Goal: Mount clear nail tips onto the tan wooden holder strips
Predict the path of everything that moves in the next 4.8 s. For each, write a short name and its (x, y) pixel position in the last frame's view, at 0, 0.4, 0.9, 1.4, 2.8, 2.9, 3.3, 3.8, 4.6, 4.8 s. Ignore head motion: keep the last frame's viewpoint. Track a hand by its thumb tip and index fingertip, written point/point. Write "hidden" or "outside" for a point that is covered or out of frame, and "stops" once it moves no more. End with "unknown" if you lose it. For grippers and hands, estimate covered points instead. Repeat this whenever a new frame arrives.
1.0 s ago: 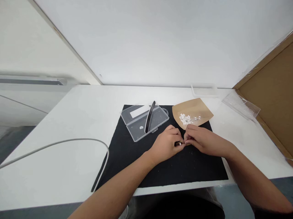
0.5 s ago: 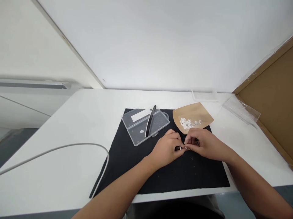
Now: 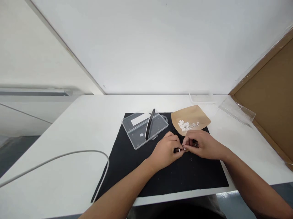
tan wooden holder strip with metal pegs: hidden (42, 167) (42, 167) (42, 167) (92, 147) (131, 149) (190, 158) (190, 150) (187, 150) (187, 151)
left hand: (185, 150)/(183, 153) (184, 150)/(185, 151) (186, 153)/(183, 147) (189, 156)/(184, 139) (92, 155)/(90, 154) (129, 156)/(127, 149) (180, 160)/(177, 150) (180, 154)/(176, 150) stops
right hand: (186, 147)/(185, 148) (190, 135)/(189, 136) (206, 120)/(204, 117) (200, 127)/(197, 127) (197, 131)/(195, 131) (192, 138)/(188, 134) (204, 143)/(186, 141) (198, 139)/(189, 139) (198, 139)/(192, 136) (197, 140)/(190, 134)

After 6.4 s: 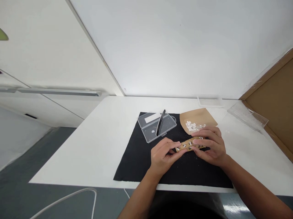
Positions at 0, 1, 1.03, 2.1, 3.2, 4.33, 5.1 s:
tan wooden holder strip with metal pegs: (189, 144) (189, 144) (189, 144) (189, 142) (187, 142) (146, 155) (139, 147)
left hand: (185, 150)/(181, 144) (182, 148)/(182, 145) (182, 148)/(182, 145) (183, 149)/(182, 145) (183, 149)/(182, 145) (141, 162)/(140, 161) (133, 153)/(126, 147)
right hand: (193, 145)/(192, 143) (185, 150)/(180, 150) (185, 150)/(180, 150) (184, 149)/(184, 151) (182, 148)/(182, 150) (239, 125)/(232, 128) (241, 120)/(238, 126)

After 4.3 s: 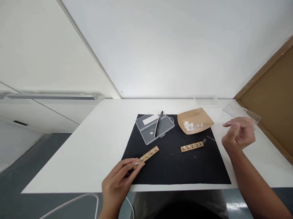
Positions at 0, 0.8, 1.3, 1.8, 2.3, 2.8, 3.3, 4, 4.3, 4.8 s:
tan wooden holder strip with metal pegs: (146, 157) (138, 149) stops
left hand: (141, 164)/(140, 162) (133, 155)/(125, 150) (191, 145)/(192, 148) (185, 149)/(187, 152) (187, 151)/(188, 156) (185, 150)/(189, 154) (186, 149)/(190, 152) stops
right hand: (234, 123)/(227, 126) (235, 118)/(233, 123) (228, 122)/(228, 126) (224, 122)/(224, 126) (226, 128)/(227, 129) (224, 131)/(224, 131) (225, 131)/(225, 132) (226, 130)/(226, 132) (226, 130)/(224, 131) (225, 130)/(224, 129)

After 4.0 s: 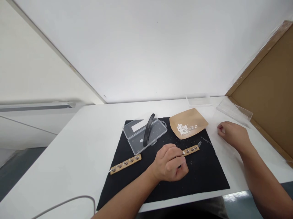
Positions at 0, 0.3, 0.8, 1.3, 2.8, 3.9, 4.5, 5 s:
clear nail tip: hidden hidden hidden (208, 129) (192, 148) (193, 146) (189, 148) (189, 149)
left hand: (180, 158)/(184, 162) (180, 157)/(184, 161) (181, 157)/(183, 161) (181, 155)/(184, 156) (193, 152)/(193, 149) (194, 156)/(190, 147) (189, 151)/(188, 144) (189, 152)/(188, 145)
right hand: (221, 130)/(221, 131) (221, 129)/(219, 130) (220, 129)/(218, 129) (210, 130)/(208, 129) (193, 150)/(192, 149) (193, 146)/(196, 150) (191, 149)/(193, 153) (192, 148)/(193, 153)

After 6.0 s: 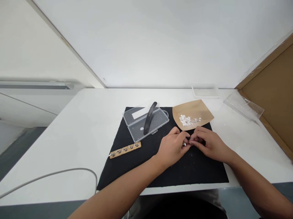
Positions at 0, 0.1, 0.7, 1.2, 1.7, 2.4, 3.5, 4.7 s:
left hand: (189, 144)/(189, 138) (189, 144)/(189, 138) (189, 144)/(189, 139) (190, 143)/(190, 144) stops
right hand: (192, 141)/(194, 144) (192, 141)/(194, 144) (190, 139)/(193, 139) (222, 120)/(222, 119) (233, 124)/(229, 121) (226, 127)/(226, 124) (232, 123)/(232, 121) (226, 118)/(235, 119)

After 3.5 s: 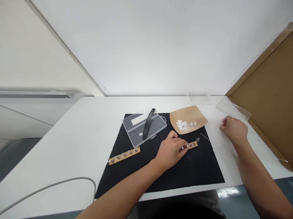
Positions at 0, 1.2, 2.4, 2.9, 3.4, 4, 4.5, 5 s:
clear nail tip: hidden (219, 121) (194, 143) (194, 144) stops
left hand: (187, 148)/(187, 147) (187, 147)/(187, 147) (194, 146)/(195, 143) (192, 146)/(194, 144) (192, 150)/(193, 148) stops
right hand: (225, 126)/(225, 124) (219, 122)/(226, 122) (193, 146)/(203, 146) (193, 146)/(202, 146) (193, 149)/(201, 149) (193, 147)/(200, 148) (193, 147)/(194, 147) (192, 147)/(193, 148)

